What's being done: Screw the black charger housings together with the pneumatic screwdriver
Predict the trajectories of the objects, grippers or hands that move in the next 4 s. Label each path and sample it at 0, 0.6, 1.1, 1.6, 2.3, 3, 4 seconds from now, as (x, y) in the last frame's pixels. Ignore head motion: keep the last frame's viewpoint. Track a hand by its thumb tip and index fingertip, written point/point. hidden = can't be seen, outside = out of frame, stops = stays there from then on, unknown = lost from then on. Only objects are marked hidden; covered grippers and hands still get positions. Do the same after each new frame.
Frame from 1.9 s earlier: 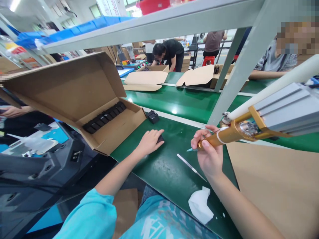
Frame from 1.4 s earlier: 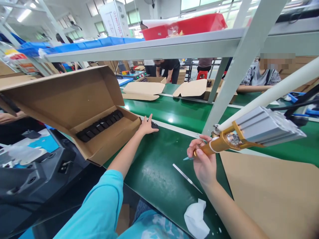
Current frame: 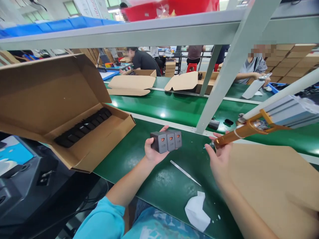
gold and silver pneumatic tool: (253, 126) (261, 119) stops
bunch of three dark chargers: (166, 141) (180, 149) (184, 149) (185, 150) (185, 148) (186, 148) (160, 131)
metal tweezers: (185, 173) (185, 173) (196, 179) (194, 179) hidden hidden (186, 173)
left hand: (153, 136)/(168, 126) (169, 148)/(180, 137) (172, 151)/(183, 140) (174, 153)/(184, 141) (176, 152)/(183, 141) (174, 151)/(184, 142) (158, 128)/(163, 122)
right hand: (207, 144)/(223, 131) (188, 178)/(184, 168) (187, 179)/(181, 170) (187, 181)/(181, 176) (189, 175)/(186, 169) (190, 175)/(186, 167) (196, 166)/(195, 159)

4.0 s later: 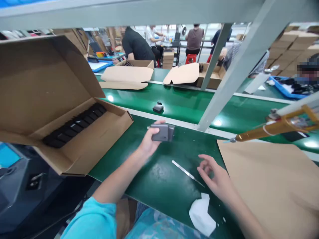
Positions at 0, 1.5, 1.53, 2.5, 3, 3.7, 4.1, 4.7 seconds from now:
gold and silver pneumatic tool: (284, 125) (288, 115) (287, 116) (258, 122) (257, 126) (261, 143) stops
bunch of three dark chargers: (162, 133) (125, 97) (125, 97) (125, 97) (125, 97) (125, 97) (125, 97) hidden
black charger housing: (159, 108) (159, 109) (161, 111) (160, 144) (161, 152) (175, 159) (175, 160) (180, 160)
left hand: (158, 126)/(164, 119) (163, 113)/(158, 101) (164, 116)/(160, 103) (166, 145)/(166, 139) (155, 146)/(156, 146) (178, 162)/(174, 154) (179, 163)/(174, 154) (183, 164)/(179, 155)
right hand: (200, 166)/(198, 159) (255, 128)/(270, 119) (254, 127)/(269, 120) (222, 128)/(225, 125) (222, 131)/(222, 126) (213, 152)/(209, 139) (215, 152)/(210, 143) (211, 153)/(210, 139)

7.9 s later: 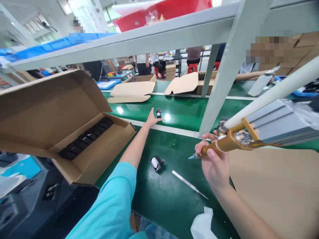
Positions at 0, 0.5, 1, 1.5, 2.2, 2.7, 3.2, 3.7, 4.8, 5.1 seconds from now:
gold and silver pneumatic tool: (240, 138) (249, 130) (256, 120) (253, 120) (244, 122) (247, 125) (257, 127) stops
black charger housing: (157, 164) (157, 164) (157, 164) (157, 164) (157, 164) (158, 160) (158, 168) (158, 169) (160, 169) (161, 171)
black charger housing: (159, 114) (176, 129) (192, 133) (193, 137) stops
black charger housing: hidden (214, 121) (214, 121) (214, 121) (186, 142) (184, 144) stops
left hand: (162, 120)/(154, 109) (178, 136)/(179, 119) (196, 139)/(193, 122) (193, 128)/(190, 112) (185, 148)/(183, 123) (163, 167)/(169, 161) (164, 167)/(166, 156) (160, 171)/(167, 159) (166, 173)/(166, 165) (163, 173)/(166, 160)
right hand: (208, 148)/(212, 140) (217, 139)/(221, 133) (229, 133)/(235, 123) (228, 132)/(233, 127) (220, 136)/(225, 130) (219, 137)/(223, 125) (217, 139)/(223, 125) (215, 140)/(221, 126) (214, 138)/(220, 126) (214, 138)/(220, 126)

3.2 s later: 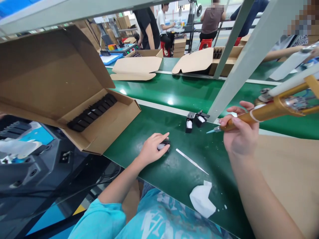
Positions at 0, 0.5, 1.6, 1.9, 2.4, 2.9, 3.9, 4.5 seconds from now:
gold and silver pneumatic tool: (289, 106) (288, 106) (289, 107) (286, 107) (280, 105) (275, 106) (269, 118) (265, 129)
black charger housing: (163, 144) (163, 145) (165, 146) (165, 147) (152, 126) (150, 123) stops
black charger housing: (189, 124) (189, 124) (189, 124) (189, 124) (189, 124) (189, 123) (169, 148) (175, 150)
left hand: (168, 145)/(170, 135) (164, 148)/(172, 137) (169, 150)/(169, 143) (166, 150)/(170, 139) (154, 129)/(155, 121) (191, 132)/(186, 108) (173, 154)/(169, 145) (177, 154)/(174, 147)
right hand: (232, 119)/(242, 105) (229, 120)/(240, 105) (229, 118)/(238, 105) (228, 117)/(238, 105) (226, 118)/(235, 106) (227, 119)/(235, 107) (211, 131)/(217, 115) (204, 143)/(209, 130)

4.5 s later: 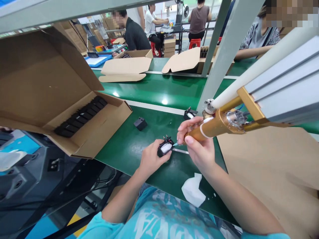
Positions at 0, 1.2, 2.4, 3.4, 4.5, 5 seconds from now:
black charger housing: (165, 147) (176, 147) (160, 140) (158, 143) stops
left hand: (168, 151)/(165, 144) (182, 151)/(177, 142) (160, 141)/(166, 135) (161, 143)/(162, 132) (163, 146)/(163, 136) (162, 146)/(164, 135)
right hand: (186, 137)/(190, 125) (188, 139)/(190, 130) (193, 137)/(193, 120) (193, 134)/(193, 119) stops

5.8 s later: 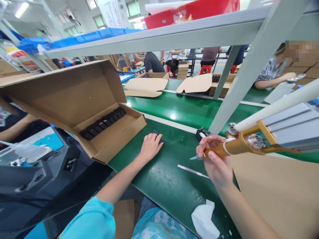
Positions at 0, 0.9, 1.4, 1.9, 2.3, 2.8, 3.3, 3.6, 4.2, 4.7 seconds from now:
gold and silver pneumatic tool: (253, 141) (258, 140) (265, 126) (258, 127) (261, 130) (261, 132) (249, 141) (249, 139) (252, 143) (253, 146)
black charger housing: (155, 133) (171, 146) (162, 138) (154, 129) stops
black charger housing: (202, 135) (202, 135) (202, 135) (189, 135) (173, 152) (174, 151) (183, 159) (184, 160) (185, 161) (190, 165)
black charger housing: (158, 139) (162, 146) (160, 139) (157, 133) stops
left hand: (162, 142)/(162, 135) (160, 137)/(168, 132) (171, 132)/(166, 118) (192, 143)/(193, 123) (176, 162)/(178, 139) (171, 148)/(172, 146) (185, 164)/(183, 156) (187, 164)/(184, 156) (187, 165)/(186, 156) (194, 169)/(192, 158)
right hand: (210, 152)/(210, 140) (213, 147)/(214, 136) (226, 135)/(230, 128) (224, 136)/(227, 128) (221, 138)/(225, 129) (217, 141)/(220, 131) (210, 149)/(210, 140) (210, 150)/(210, 146) (210, 153)/(209, 143) (207, 156)/(206, 145)

